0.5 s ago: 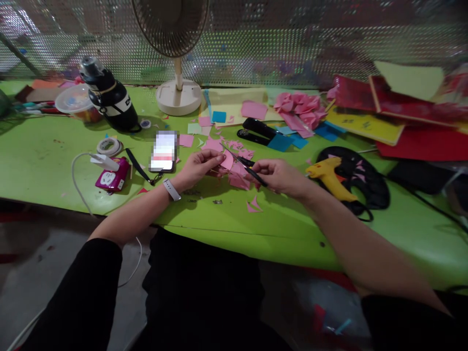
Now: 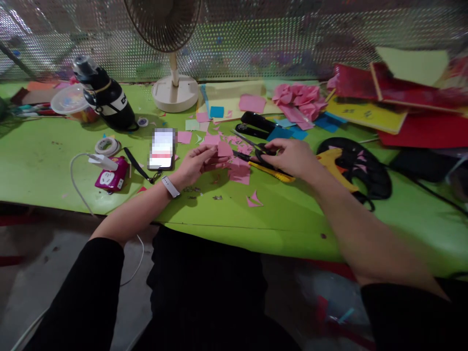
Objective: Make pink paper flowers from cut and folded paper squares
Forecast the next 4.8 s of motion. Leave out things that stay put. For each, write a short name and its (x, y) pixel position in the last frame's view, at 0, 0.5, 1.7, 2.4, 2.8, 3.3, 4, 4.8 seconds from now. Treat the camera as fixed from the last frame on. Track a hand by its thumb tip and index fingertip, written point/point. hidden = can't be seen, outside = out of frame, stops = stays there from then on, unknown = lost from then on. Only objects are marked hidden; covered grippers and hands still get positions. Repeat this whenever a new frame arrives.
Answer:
pink paper petal piece: (224, 150) (228, 152) (232, 163) (218, 165) (222, 170) (222, 170) hidden hidden
small folded pink paper piece: hidden hidden hidden hidden hidden (248, 150) (229, 164) (233, 160)
left hand: (217, 149)/(218, 151) (222, 158)/(220, 153) (233, 169)/(231, 153) (213, 162)/(213, 156) (217, 160)/(209, 158) (217, 163)/(221, 160) (232, 158)/(231, 161) (229, 156)/(231, 154)
right hand: (253, 156)/(262, 155) (254, 155)/(268, 156) (235, 166)/(238, 165) (251, 160)/(250, 154) (238, 165)/(249, 162) (249, 149)/(253, 155) (243, 167)/(233, 159) (239, 165)/(238, 166)

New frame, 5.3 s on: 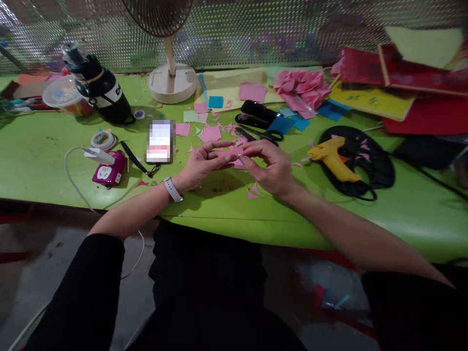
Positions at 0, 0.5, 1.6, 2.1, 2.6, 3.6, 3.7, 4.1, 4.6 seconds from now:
left hand: (234, 159)/(232, 146) (235, 159)/(234, 146) (237, 168)/(238, 147) (236, 163)/(235, 147) (231, 155)/(228, 137) (231, 145)/(230, 147) (235, 150)/(229, 156) (235, 156)/(229, 163) (237, 160)/(236, 161)
right hand: (240, 159)/(240, 159) (238, 160)/(239, 160) (238, 156)/(247, 164) (240, 155)/(248, 165) (251, 141)/(257, 154) (239, 155)/(243, 164) (236, 160)/(240, 167) (241, 168)/(234, 167) (239, 162)/(239, 162)

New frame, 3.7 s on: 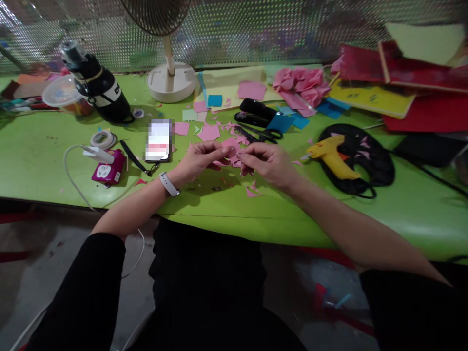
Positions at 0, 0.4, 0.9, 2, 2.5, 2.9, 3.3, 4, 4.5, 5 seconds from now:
black-handled scissors: (261, 134) (261, 134) (261, 134) (261, 134) (261, 134) (261, 134) (261, 134) (261, 134) (262, 132) (260, 124)
small folded pink paper piece: (234, 153) (232, 156) (234, 154) (235, 158) (238, 158) (235, 162) (234, 164) (227, 151) (228, 150) (225, 143)
left hand: (233, 148)/(227, 154) (233, 154)/(227, 162) (235, 158)/(235, 159) (237, 161)/(239, 161) (237, 163)/(238, 165) (240, 168)/(237, 171) (243, 171)/(232, 177) (234, 152)/(227, 157) (227, 152)/(227, 153) (224, 143)/(223, 146)
right hand: (234, 158)/(238, 165) (239, 166)/(232, 165) (237, 160)/(237, 160) (237, 157)/(238, 161) (239, 155)/(246, 157) (235, 162)/(246, 171) (233, 162)/(242, 171) (264, 130)/(266, 132) (270, 142)/(273, 142) (262, 136)/(273, 131)

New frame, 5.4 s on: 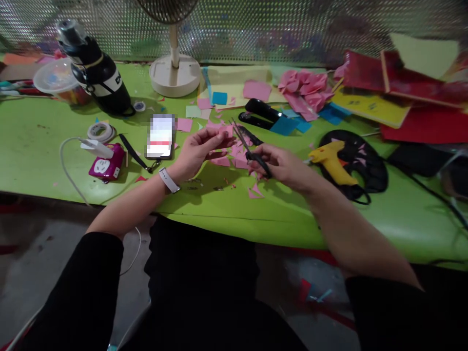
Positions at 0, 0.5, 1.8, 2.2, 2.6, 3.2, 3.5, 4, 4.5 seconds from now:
right hand: (241, 169)/(252, 163) (235, 175)/(247, 167) (234, 176)/(248, 169) (234, 173)/(249, 169) (235, 172)/(248, 169) stops

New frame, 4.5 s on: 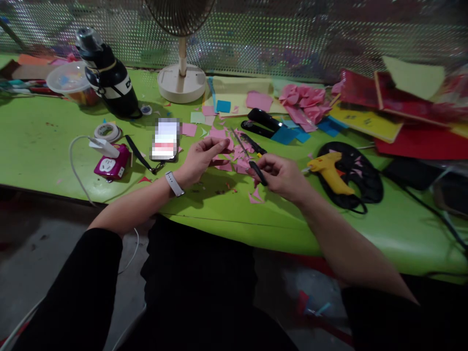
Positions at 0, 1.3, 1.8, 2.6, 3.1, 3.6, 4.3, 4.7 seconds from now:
black-handled scissors: (251, 161) (254, 164) (278, 148) (276, 154) (268, 143) stops
small folded pink paper piece: (230, 143) (236, 153) (235, 151) (214, 150) (214, 148) (231, 161) (240, 161) (242, 154)
left hand: (230, 142)/(227, 149) (240, 151)/(235, 155) (237, 149)/(233, 153) (225, 135)/(230, 139) (221, 140)/(230, 131) (232, 160)/(242, 138) (238, 164)/(242, 154) (242, 157)/(238, 154)
right hand: (240, 174)/(256, 175) (244, 173)/(253, 178) (254, 157)/(273, 157) (269, 154)/(275, 155) (276, 143)/(277, 145) (229, 166)/(233, 164) (233, 169)/(238, 162) (242, 154)/(245, 154)

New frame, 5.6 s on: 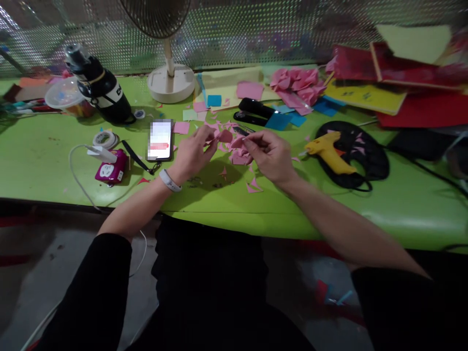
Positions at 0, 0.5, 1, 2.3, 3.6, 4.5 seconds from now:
pink paper petal piece: (224, 136) (227, 151) (227, 152) (232, 150) stops
small folded pink paper piece: (238, 141) (236, 144) (236, 146) (238, 150) stops
left hand: (220, 141)/(217, 141) (231, 150)/(233, 147) (229, 154)/(232, 148) (231, 151)/(231, 151) (232, 155)/(229, 158) (231, 152)/(225, 159)
right hand: (241, 143)/(242, 144) (233, 151)/(237, 144) (232, 153)/(234, 143) (236, 149)/(245, 157) (234, 151)/(244, 161) (234, 147)/(241, 162)

